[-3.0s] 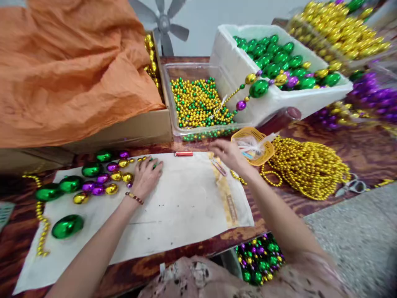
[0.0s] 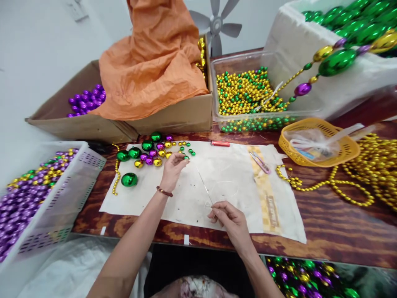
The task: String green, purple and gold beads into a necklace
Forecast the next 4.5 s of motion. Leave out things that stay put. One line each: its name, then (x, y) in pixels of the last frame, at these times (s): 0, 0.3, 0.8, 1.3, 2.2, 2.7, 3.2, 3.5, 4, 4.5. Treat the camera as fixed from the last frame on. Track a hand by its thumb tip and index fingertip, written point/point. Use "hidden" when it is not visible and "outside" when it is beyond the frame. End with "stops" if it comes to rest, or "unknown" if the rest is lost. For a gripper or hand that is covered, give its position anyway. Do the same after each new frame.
long threaded needle: (205, 189) (197, 196) (196, 199) (191, 187) (209, 176) (192, 181) (194, 184) (192, 191) (186, 195) (189, 196)
small green bead: (186, 157) (180, 170) (180, 173) (202, 199) (205, 200) (202, 200) stops
purple oval bead: (148, 161) (148, 161) (148, 161) (148, 161) (152, 160) (166, 173) (182, 180) (175, 177) (166, 174) (178, 180)
left hand: (188, 158)/(186, 156) (177, 171)/(181, 165) (175, 175)/(178, 169) (183, 178)/(186, 178) (151, 164)/(152, 158) (166, 174)/(165, 167) (184, 183)/(182, 171) (177, 180)/(175, 168) (165, 173)/(164, 164) (173, 182)/(172, 170)
right hand: (214, 207)/(212, 210) (207, 214)/(204, 217) (206, 215)/(204, 218) (204, 203)/(202, 203) (210, 198)/(208, 196) (200, 201)/(197, 200) (200, 204)/(197, 204) (202, 211)/(198, 213) (198, 214)/(194, 215) (196, 211)/(192, 212)

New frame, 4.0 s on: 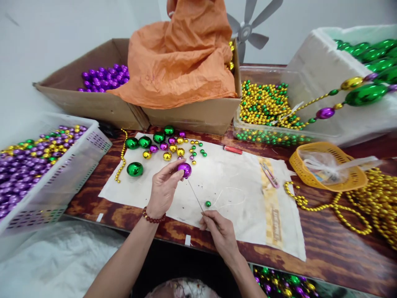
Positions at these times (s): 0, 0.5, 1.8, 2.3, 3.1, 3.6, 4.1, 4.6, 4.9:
long threaded needle: (195, 195) (198, 196) (207, 180) (202, 182) (214, 183) (213, 186) (215, 184) (214, 185) (209, 185)
purple oval bead: (184, 171) (192, 179) (208, 194) (204, 195) (216, 195) (218, 197) (220, 198) (219, 198) (217, 200)
small green bead: hidden (191, 158) (191, 158) (191, 158) (198, 161) (203, 164) (193, 168) hidden hidden
left hand: (185, 170)/(184, 160) (192, 180)/(191, 168) (188, 189)/(188, 178) (138, 170)/(120, 162) (196, 154)/(196, 154) (202, 161)/(205, 160) (193, 167)/(194, 166) (196, 163)/(195, 163) (201, 160)/(201, 160)
right hand: (206, 216)/(201, 217) (205, 214)/(200, 214) (209, 206)/(206, 206) (208, 206)/(206, 207) (217, 207)/(215, 208) (220, 210)/(217, 212) (222, 209)/(219, 211) (221, 210)/(217, 211) (220, 213)/(217, 215)

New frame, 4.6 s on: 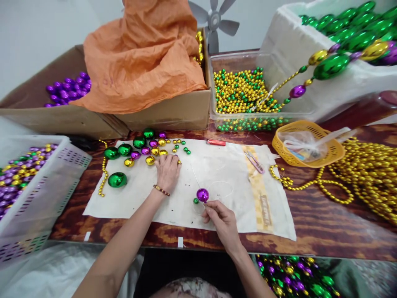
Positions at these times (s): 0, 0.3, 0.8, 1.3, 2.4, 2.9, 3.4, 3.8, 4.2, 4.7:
long threaded needle: (198, 183) (192, 184) (194, 188) (218, 189) hidden hidden (284, 182) (203, 177) (200, 175) (190, 199)
small green bead: (196, 200) (196, 200) (196, 200) (196, 205) hidden hidden hidden (89, 209) stops
purple oval bead: (202, 195) (199, 199) (198, 202) (199, 200) hidden hidden hidden (95, 210) stops
small gold bead: (179, 162) (179, 163) (181, 167) hidden (130, 202) (110, 202) (109, 204) stops
large green oval bead: (117, 180) (117, 180) (117, 180) (117, 180) (117, 180) (117, 180) (117, 178) (167, 191) (190, 194) (168, 175)
left hand: (180, 163)/(180, 163) (178, 161)/(180, 160) (181, 167)/(182, 160) (212, 181)/(214, 184) (135, 203)/(138, 204) (112, 203)/(116, 197) (122, 179)/(115, 173) (173, 201)/(161, 175) (191, 203)/(187, 181) (167, 180)/(163, 165)
right hand: (207, 208)/(205, 209) (206, 211)/(203, 213) (206, 213)/(203, 215) (220, 193)/(220, 189) unknown

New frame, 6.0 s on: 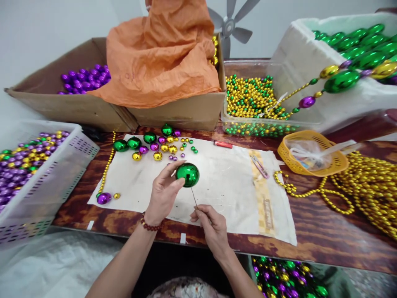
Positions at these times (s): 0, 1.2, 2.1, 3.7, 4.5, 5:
long threaded needle: (194, 195) (198, 174) (187, 184) (233, 186) (307, 190) (295, 189)
large green oval bead: (187, 175) (203, 187) (195, 195) (199, 213) (150, 196) (131, 190)
small lilac bead: hidden (174, 165) (176, 167) hidden hidden (139, 188)
left hand: (184, 178)/(182, 162) (177, 171)/(179, 165) (175, 167)/(176, 164) (212, 200)/(215, 206) (141, 186)/(142, 186) (143, 190)/(143, 184)
right hand: (198, 211)/(193, 211) (206, 199)/(205, 203) (204, 207)/(203, 213) (224, 189)/(225, 189) (285, 198)/(291, 206) unknown

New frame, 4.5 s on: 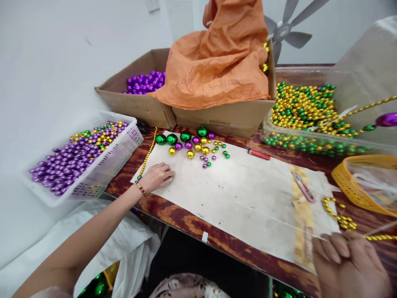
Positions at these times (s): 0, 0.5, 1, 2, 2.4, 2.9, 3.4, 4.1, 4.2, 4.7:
long threaded needle: (381, 228) (360, 223) (343, 218) (294, 207) (235, 195) (232, 204) (243, 193) (251, 189) (252, 186) (235, 202)
large green oval bead: (182, 188) (165, 179) (157, 179) stops
purple oval bead: (179, 147) (179, 147) (179, 147) (195, 155) (223, 177) (224, 178) (222, 182) (239, 204) (240, 202) (231, 183)
left hand: (173, 177)/(173, 178) (174, 181)/(174, 176) (175, 151)/(169, 148) (196, 153)/(197, 149) (227, 184)/(225, 167) (224, 185)/(225, 170) (223, 189)/(219, 172) (235, 212)/(239, 195) (236, 210)/(238, 191) (230, 188)/(232, 176)

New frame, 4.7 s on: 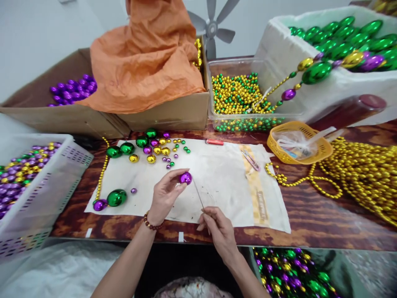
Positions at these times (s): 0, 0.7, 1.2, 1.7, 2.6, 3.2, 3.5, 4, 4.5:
long threaded needle: (198, 194) (190, 195) (192, 186) (200, 175) (190, 186) (195, 186) (199, 192) (202, 197) (201, 195)
small green bead: (172, 164) (172, 164) (172, 164) (172, 164) (174, 167) (180, 170) (183, 171) (160, 167) (160, 167)
purple oval bead: (186, 179) (176, 169) (190, 183) (203, 188) (196, 196) (193, 180) (179, 164) stops
left hand: (186, 184)/(186, 172) (174, 171)/(174, 161) (189, 187)/(188, 175) (168, 167)/(169, 162) (174, 166)/(177, 161) (201, 187)/(199, 183) (189, 164)/(183, 166) (161, 166)/(155, 162) (157, 160)/(154, 153)
right hand: (206, 214)/(201, 214) (200, 215)/(197, 216) (197, 205)/(193, 207) (205, 199)/(204, 200) (203, 206)/(200, 208) (196, 194)/(195, 197) (206, 209)/(206, 215) (210, 213)/(211, 221) (210, 212)/(211, 221)

